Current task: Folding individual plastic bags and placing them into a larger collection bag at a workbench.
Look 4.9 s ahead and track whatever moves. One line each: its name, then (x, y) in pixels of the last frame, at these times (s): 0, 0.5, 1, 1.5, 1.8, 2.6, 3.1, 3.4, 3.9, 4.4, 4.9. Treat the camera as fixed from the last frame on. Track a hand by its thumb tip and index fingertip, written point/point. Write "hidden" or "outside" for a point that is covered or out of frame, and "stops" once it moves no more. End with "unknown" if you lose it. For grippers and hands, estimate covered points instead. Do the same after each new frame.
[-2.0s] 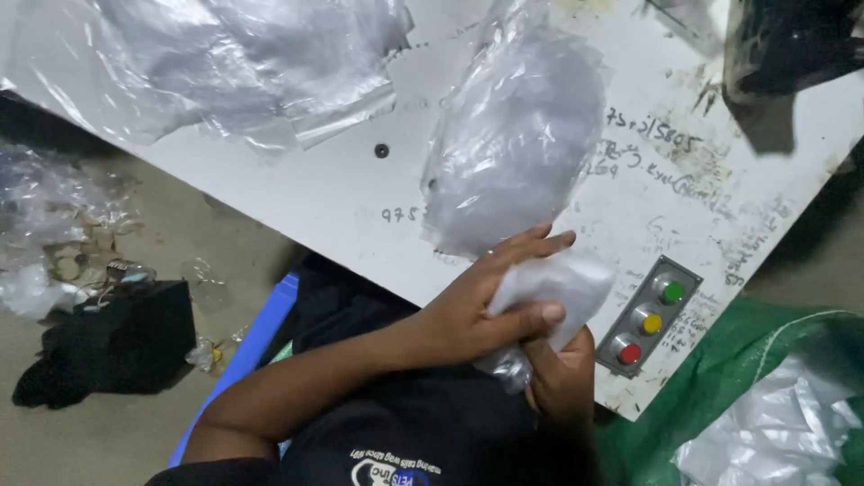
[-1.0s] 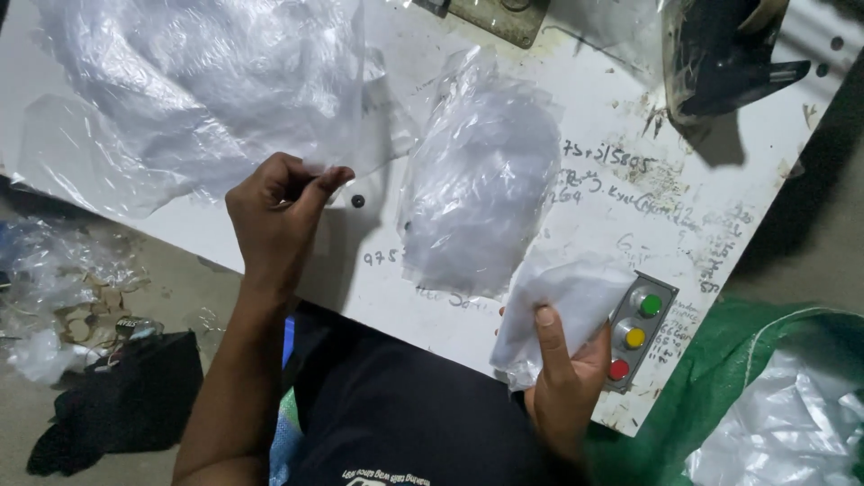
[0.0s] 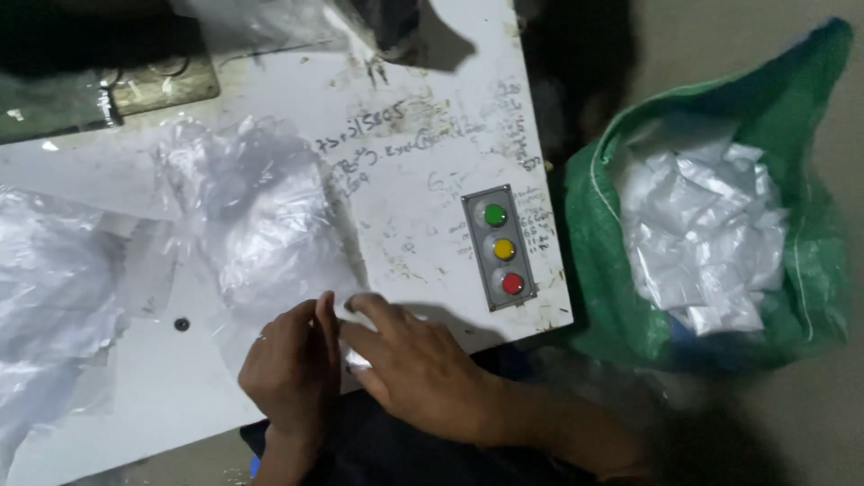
folded bundle of clear plastic bags: (354, 337) (354, 320) (435, 264) (432, 274) (447, 331) (454, 321) (415, 237) stops
single clear wrapper bag: (290, 304) (353, 320) (419, 264) (406, 278) (417, 333) (414, 321) (332, 254) (339, 254) (351, 257) (355, 255) (359, 257)
left hand: (322, 295)/(315, 307) (473, 351)/(456, 333) (411, 308)/(404, 266) (384, 273)/(380, 263) (400, 308)/(394, 296) (392, 292)/(383, 292) (356, 277)/(359, 289) (369, 278)/(369, 293) (388, 280)/(377, 296) (399, 281)/(389, 294) (392, 283)/(393, 302)
right hand: (363, 371)/(337, 331) (411, 343)/(409, 352) (431, 293)/(451, 258) (416, 339)/(408, 313) (429, 310)/(421, 285) (417, 293)/(421, 281) outside outside outside outside outside

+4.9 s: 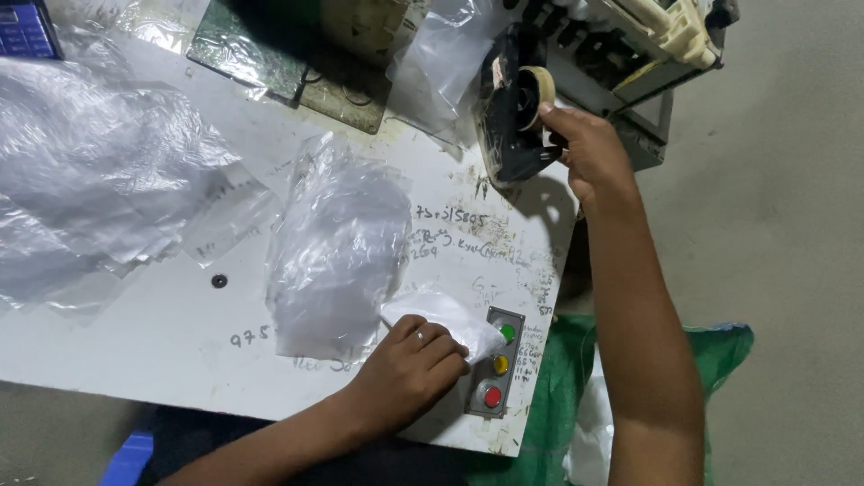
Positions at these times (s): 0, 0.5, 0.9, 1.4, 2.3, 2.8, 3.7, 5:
folded bundle of clear plastic bags: (445, 319) (443, 319) (442, 318) (438, 316) (623, 430) hidden hidden hidden
bundle of clear plastic bags: (337, 254) (337, 254) (337, 254) (337, 254) (337, 254) (360, 257) (355, 426) (434, 342)
left hand: (463, 353)/(453, 367) (462, 360)/(456, 371) (466, 362)/(463, 367) (480, 366)/(467, 371) (339, 307)/(332, 316) (353, 247)/(313, 243) (329, 485)/(339, 364) (117, 195)/(115, 221)
right hand: (543, 106)/(540, 112) (566, 138)/(563, 134) (542, 185)/(536, 199) (538, 335)/(520, 342) (601, 420)/(626, 417) (368, 297)/(400, 254) (379, 422)/(350, 424) (408, 354)/(435, 316)

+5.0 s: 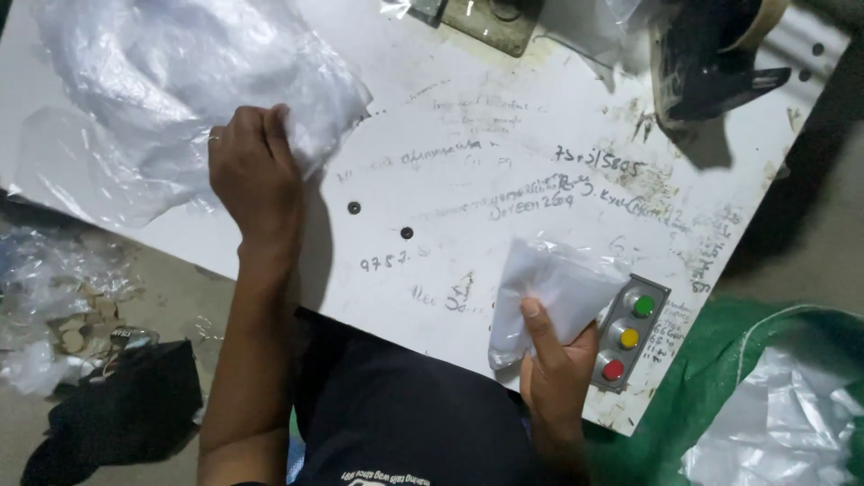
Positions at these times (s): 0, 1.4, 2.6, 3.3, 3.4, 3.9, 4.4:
bundle of clear plastic bags: (556, 294) (458, 290) (471, 297) (488, 276) (484, 273) (502, 279) (488, 267)
single clear wrapper bag: (277, 94) (411, 264) (482, 257) (470, 253) (465, 251) (477, 261) (476, 260)
left hand: (273, 108)/(272, 135) (391, 265)/(379, 277) (460, 267)/(457, 263) (511, 303)/(503, 297) (503, 292)/(489, 291) (515, 292)/(521, 296) (533, 307)/(534, 304)
right hand: (530, 302)/(564, 266) (452, 294)/(461, 278) (466, 330)/(484, 287) (501, 314)/(485, 306) (496, 322)/(485, 299) (505, 294)/(520, 276) (517, 321)/(502, 343)

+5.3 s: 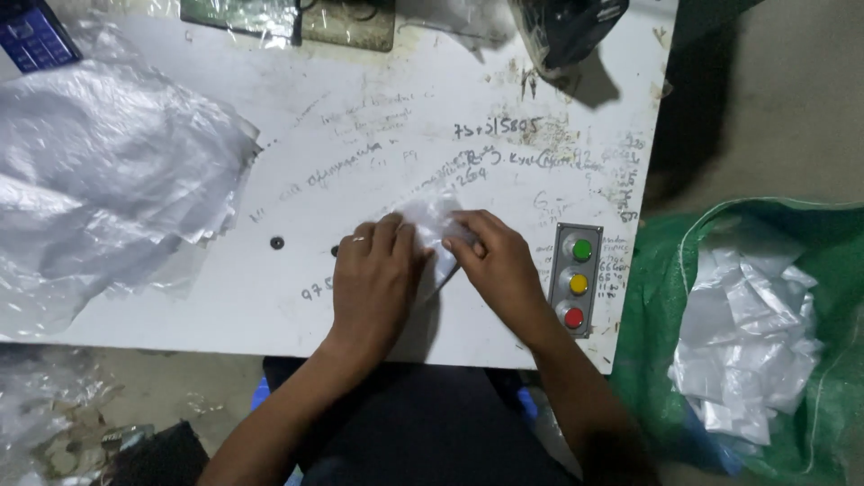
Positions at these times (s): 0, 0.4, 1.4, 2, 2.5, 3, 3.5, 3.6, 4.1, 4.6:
bundle of clear plastic bags: (429, 240) (432, 266) (430, 325) (402, 230) (417, 238) (426, 240) (483, 277) (495, 287) (739, 306) hidden
single clear wrapper bag: (429, 240) (430, 263) (428, 317) (403, 229) (421, 238) (427, 240) (491, 279) (504, 290) hidden hidden
left hand: (429, 247)/(406, 226) (410, 253)/(413, 248) (424, 287)/(410, 287) (408, 267)/(402, 270) (445, 273)/(438, 281) (449, 276)/(447, 278) (487, 262)/(472, 262) (494, 267)/(475, 263) (211, 15)/(256, 26) outside
right hand: (444, 238)/(450, 219) (439, 315)/(452, 266) (441, 283)/(443, 257) outside/(610, 15) (617, 37)/(635, 75) (599, 95)/(594, 127) (500, 252)/(533, 249) (507, 275)/(516, 257) (711, 298)/(741, 293) outside

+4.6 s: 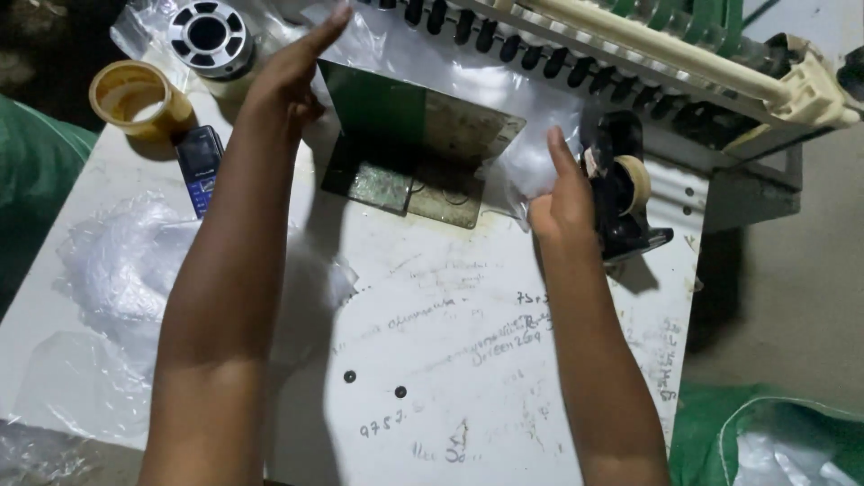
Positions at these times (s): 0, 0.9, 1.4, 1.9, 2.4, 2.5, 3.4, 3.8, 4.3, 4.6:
bundle of clear plastic bags: (537, 155) (605, 358) outside outside outside outside (546, 452) (547, 455) (557, 477) (508, 482)
loose stack of clear plastic bags: (378, 47) (441, 344) (433, 338) stops
single clear wrapper bag: hidden hidden hidden hidden hidden hidden (248, 302) (300, 314) (360, 338) (467, 431)
left hand: (350, 16)/(311, 40) (467, 334)/(418, 266) outside/(512, 481) outside/(453, 453) (476, 476)/outside outside/(496, 457) (314, 329)/(263, 334) (306, 349)/(305, 348) (336, 377)/(327, 382) (493, 471)/(478, 469)
right hand: (552, 131)/(549, 130) (625, 392)/(654, 363) outside outside outside/(511, 461) outside/(491, 477) (535, 460)/(552, 415) (531, 463)/(551, 420) (540, 482)/(555, 437) outside/(514, 464)

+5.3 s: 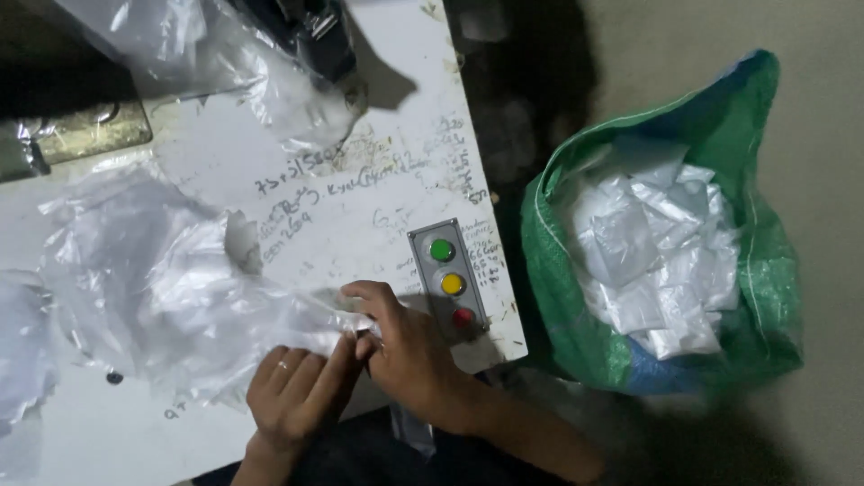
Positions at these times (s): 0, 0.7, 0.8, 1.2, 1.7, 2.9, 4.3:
bundle of clear plastic bags: (317, 331) (329, 320) (374, 283) (378, 258) (357, 275) (353, 354) (343, 355)
single clear wrapper bag: (277, 337) (329, 320) (374, 283) (383, 252) (358, 260) (351, 348) (343, 355)
left hand: (366, 346)/(352, 337) (416, 358)/(400, 345) (375, 316)/(365, 299) (361, 304)/(353, 279) (340, 287)/(341, 254) (336, 338)/(330, 340) (328, 352)/(324, 354)
right hand: (368, 339)/(348, 290) (400, 342)/(395, 349) (413, 294)/(425, 297) (406, 270)/(427, 242) (379, 287)/(380, 283) (364, 349)/(350, 306) (361, 308)/(358, 292)

